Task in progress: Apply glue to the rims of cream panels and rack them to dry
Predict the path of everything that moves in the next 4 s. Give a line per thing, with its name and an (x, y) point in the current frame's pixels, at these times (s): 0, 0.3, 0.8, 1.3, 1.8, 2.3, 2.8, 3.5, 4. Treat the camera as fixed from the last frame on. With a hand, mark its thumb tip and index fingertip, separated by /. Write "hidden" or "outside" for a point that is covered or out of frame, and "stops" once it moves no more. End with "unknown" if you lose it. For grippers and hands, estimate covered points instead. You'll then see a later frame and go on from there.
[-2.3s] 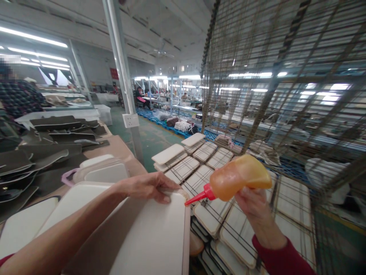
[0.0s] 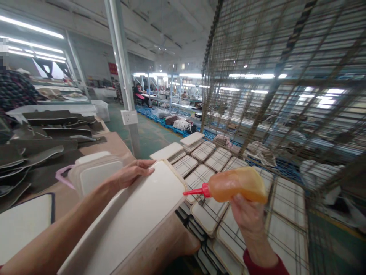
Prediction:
amber glue squeeze bottle with red nozzle: (233, 186) (233, 180) (225, 171) (219, 172) (217, 175) (216, 182) (216, 185) (216, 189) (216, 191)
cream rounded rectangular panel: (130, 222) (140, 218) (147, 215) (143, 219) (140, 221) (143, 219) (146, 213) (146, 202) (146, 197)
left hand: (156, 173)/(165, 164) (156, 172)/(162, 161) (155, 171)/(159, 161) (153, 169)/(158, 162) (152, 166)/(157, 161) (152, 162)/(157, 157) (152, 159)/(156, 156) (149, 153)/(153, 151) (145, 152)/(150, 151)
right hand: (232, 191)/(242, 173) (232, 183)/(242, 170) (224, 175)/(232, 163) (219, 178)/(227, 163) (218, 182)/(224, 163) (218, 189)/(222, 173) (218, 194)/(220, 180) (217, 198)/(221, 183) (218, 200)/(220, 186)

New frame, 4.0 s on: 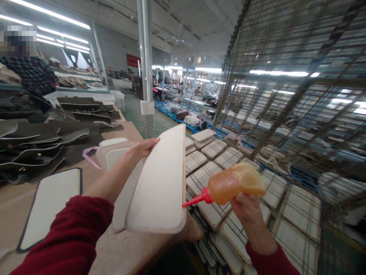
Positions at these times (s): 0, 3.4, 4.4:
amber glue squeeze bottle with red nozzle: (233, 183) (218, 190) (168, 196)
cream rounded rectangular panel: (160, 182) (187, 174) hidden
left hand: (161, 141)/(166, 141) (165, 174)/(162, 166) unknown
right hand: (235, 191)/(236, 179) (226, 189)/(218, 184) (177, 199)/(172, 197)

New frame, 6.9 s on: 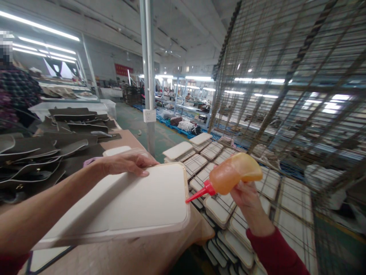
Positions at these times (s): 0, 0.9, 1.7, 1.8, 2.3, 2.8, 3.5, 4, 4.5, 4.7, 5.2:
amber glue squeeze bottle with red nozzle: (232, 173) (232, 176) (236, 178) (236, 178) (235, 176) (230, 176) (225, 178) (222, 179) (220, 181) stops
cream rounded rectangular panel: (129, 203) (126, 203) (129, 203) (133, 202) (146, 203) (147, 205) (146, 209) (145, 210) (146, 211) (146, 209) (148, 207)
left hand: (148, 177)/(164, 173) (144, 173)/(158, 165) (147, 172)/(160, 165) (148, 172)/(161, 164) (153, 175)/(161, 165) (155, 176)/(160, 167) (154, 174)/(158, 165) (154, 174)/(158, 165) (155, 172)/(158, 164) (155, 171)/(158, 163) (157, 168)/(160, 161)
right hand: (237, 181)/(235, 158) (234, 182)/(234, 163) (236, 182)/(242, 172) (236, 181)/(241, 175) (234, 178)/(241, 169) (230, 178)/(236, 171) (226, 181)/(230, 176) (223, 182)/(227, 176) (221, 184)/(226, 179) stops

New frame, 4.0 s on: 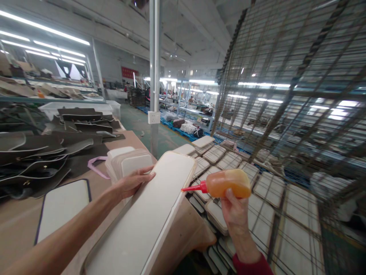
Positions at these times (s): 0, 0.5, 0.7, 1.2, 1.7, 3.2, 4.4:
amber glue squeeze bottle with red nozzle: (226, 184) (224, 186) (223, 187) (222, 188) (220, 190) (224, 197) (220, 206)
cream rounded rectangular panel: (148, 212) (148, 213) (148, 211) (150, 209) (151, 207) (161, 185) (160, 181)
left hand: (158, 176)/(161, 167) (158, 174)/(161, 166) (159, 173)/(161, 164) (160, 170)/(163, 163) (161, 168)/(164, 161) (165, 155)/(167, 151) (160, 152)/(160, 148)
right hand: (227, 187)/(231, 181) (225, 189)/(229, 184) (225, 190)/(229, 184) (223, 191)/(229, 182) (221, 194)/(227, 184) (227, 204)/(230, 188) (228, 201)/(220, 195)

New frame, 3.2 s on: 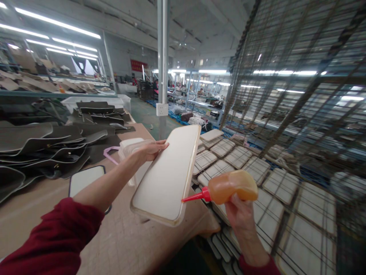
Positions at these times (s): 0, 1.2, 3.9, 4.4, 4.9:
amber glue squeeze bottle with red nozzle: (230, 187) (225, 195) hidden (187, 178) hidden
cream rounded rectangular panel: (168, 173) (167, 169) (158, 186) stops
left hand: (172, 145)/(174, 142) (168, 143)/(167, 139) (154, 161)/(153, 151) (158, 161)/(158, 151) (157, 159)/(157, 150)
right hand: (232, 193)/(236, 178) (234, 191)/(226, 186) unknown

